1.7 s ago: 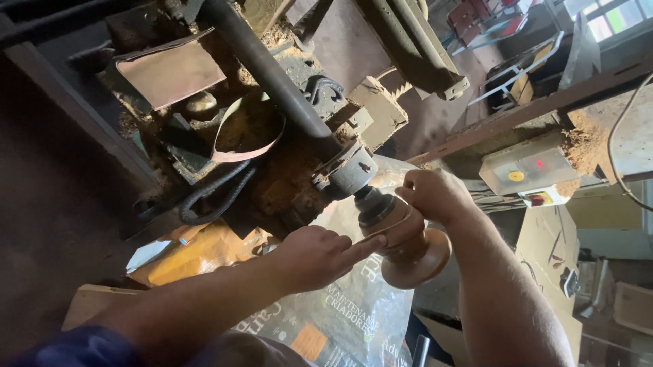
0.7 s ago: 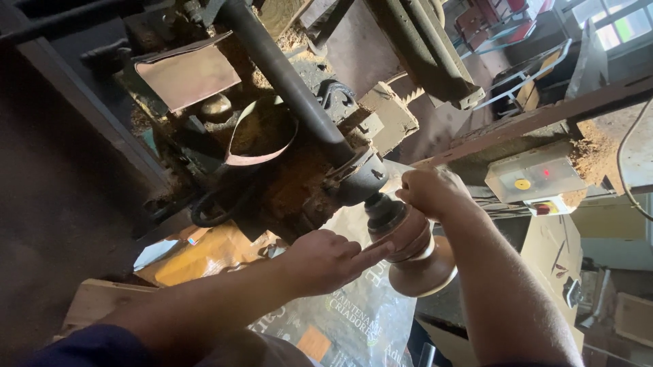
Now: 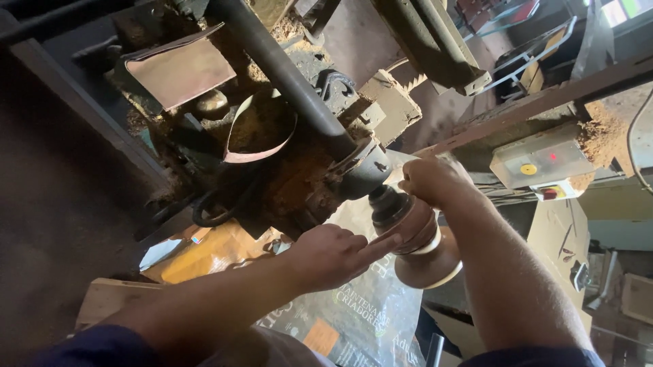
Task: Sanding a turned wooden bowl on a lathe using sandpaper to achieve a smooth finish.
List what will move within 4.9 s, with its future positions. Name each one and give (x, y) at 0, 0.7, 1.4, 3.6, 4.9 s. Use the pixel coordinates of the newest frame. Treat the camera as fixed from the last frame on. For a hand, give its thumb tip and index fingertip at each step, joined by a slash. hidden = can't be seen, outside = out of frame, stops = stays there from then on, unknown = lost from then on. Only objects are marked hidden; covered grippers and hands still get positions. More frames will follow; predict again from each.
reddish sandpaper strip: (414, 224) (416, 227) (422, 235) (434, 238) (399, 348)
left hand: (363, 254)/(400, 238) (364, 257)/(403, 246) (364, 261)/(405, 252) (388, 287)/(423, 269) (376, 357)/(406, 342)
right hand: (402, 185)/(407, 187) (413, 182)/(418, 184) (412, 186)/(420, 190) (420, 195)/(424, 201) outside/(393, 328)

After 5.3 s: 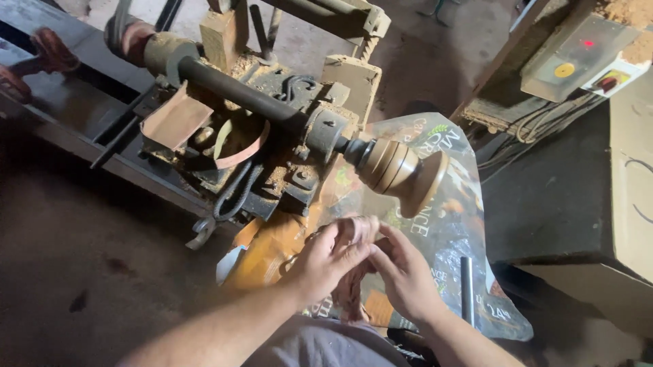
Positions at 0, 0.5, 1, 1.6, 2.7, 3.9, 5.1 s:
reddish sandpaper strip: (355, 250) (384, 229) (392, 223) (394, 227) (389, 224) (380, 216) (368, 202)
left hand: (365, 246)/(357, 219) (380, 212)/(378, 225) (391, 214)/(383, 227) (395, 217)/(390, 231) (389, 210)/(388, 220) (374, 202)/(378, 214) (365, 203)/(370, 208)
right hand: (369, 248)/(365, 234) (369, 242)/(367, 241) (380, 240)/(373, 239) (384, 239)/(377, 242) (387, 234)/(381, 241) (378, 228)/(376, 236) (367, 232)/(362, 239)

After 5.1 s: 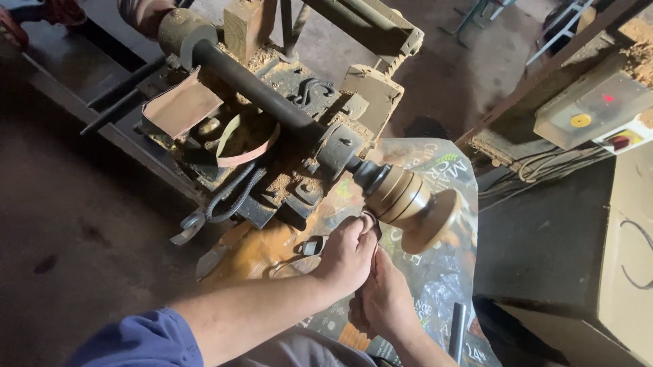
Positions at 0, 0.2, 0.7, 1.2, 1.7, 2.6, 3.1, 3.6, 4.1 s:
reddish sandpaper strip: (373, 234) (374, 232) (371, 235) (367, 238) (361, 226) (368, 230) stops
left hand: (370, 234)/(373, 239) (375, 232)/(374, 240) (373, 227)/(370, 245) (365, 220)/(363, 238) (359, 214)/(354, 230) (366, 218)/(359, 234) (364, 221)/(356, 236) stops
right hand: (368, 268)/(362, 274) (368, 268)/(356, 274) (361, 262)/(353, 276) (354, 259)/(348, 264) (347, 251)/(348, 250) (357, 251)/(356, 257) (360, 253)/(358, 256) (359, 261)/(360, 261) (361, 260)/(362, 261)

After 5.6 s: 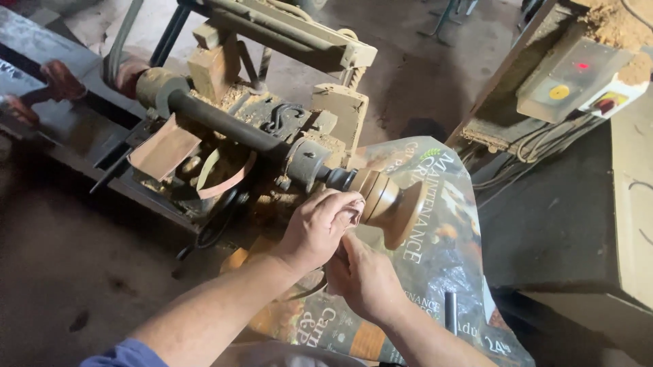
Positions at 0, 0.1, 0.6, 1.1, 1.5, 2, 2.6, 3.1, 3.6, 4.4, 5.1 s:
reddish sandpaper strip: (353, 216) (355, 215) (361, 209) (368, 199) (371, 202) (387, 206) (397, 208) (402, 210) (397, 209) (382, 201) (361, 200)
left hand: (343, 210)/(355, 194) (344, 211)/(357, 196) (352, 201)/(365, 191) (357, 194)/(369, 184) (362, 195)/(374, 188) (383, 193)/(390, 191) (396, 197)/(399, 196) (389, 198)/(403, 202) (392, 200)/(401, 198) (381, 198)/(384, 189) (356, 198)/(361, 187)
right hand: (338, 259)/(342, 266) (340, 260)/(346, 267) (345, 256)/(346, 257) (343, 249)/(345, 246) (354, 255)/(346, 248) (365, 255)/(358, 248) (368, 254)/(361, 248) (363, 246)/(361, 245) (364, 252)/(360, 247) (363, 256)/(356, 246) (347, 250)/(339, 243)

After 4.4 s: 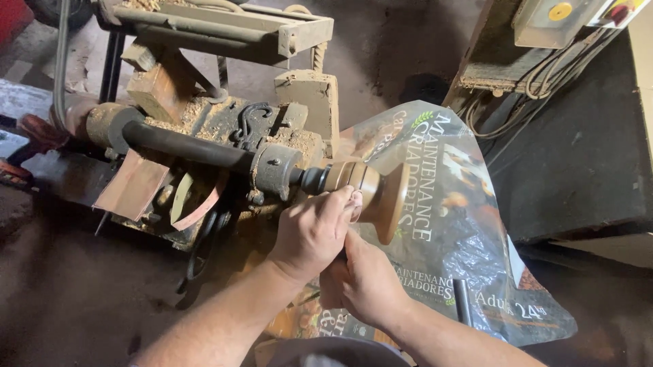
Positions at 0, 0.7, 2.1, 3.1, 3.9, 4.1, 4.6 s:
reddish sandpaper strip: (354, 206) (332, 208) (315, 210) (351, 217) (384, 213) stops
left hand: (351, 203)/(351, 193) (325, 207)/(327, 195) (307, 210)/(308, 198) (343, 212)/(341, 205) (364, 208)/(377, 216) (371, 210)/(384, 212) (369, 210)/(384, 215)
right hand: (344, 271)/(336, 261) (328, 266)/(319, 259) (317, 265)/(316, 267) (330, 271)/(323, 258) (346, 261)/(339, 247) stops

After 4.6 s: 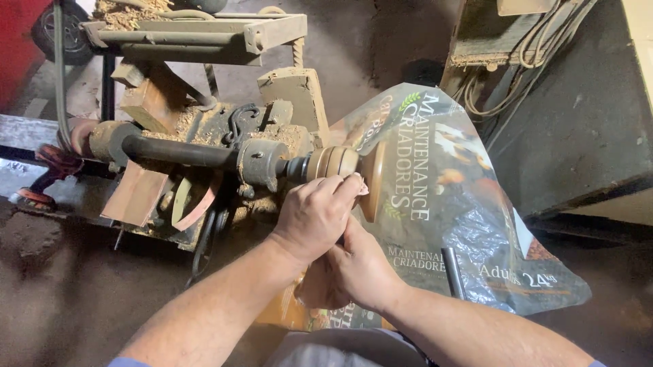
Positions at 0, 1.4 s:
right hand: (328, 240)/(319, 228) (330, 247)/(324, 242)

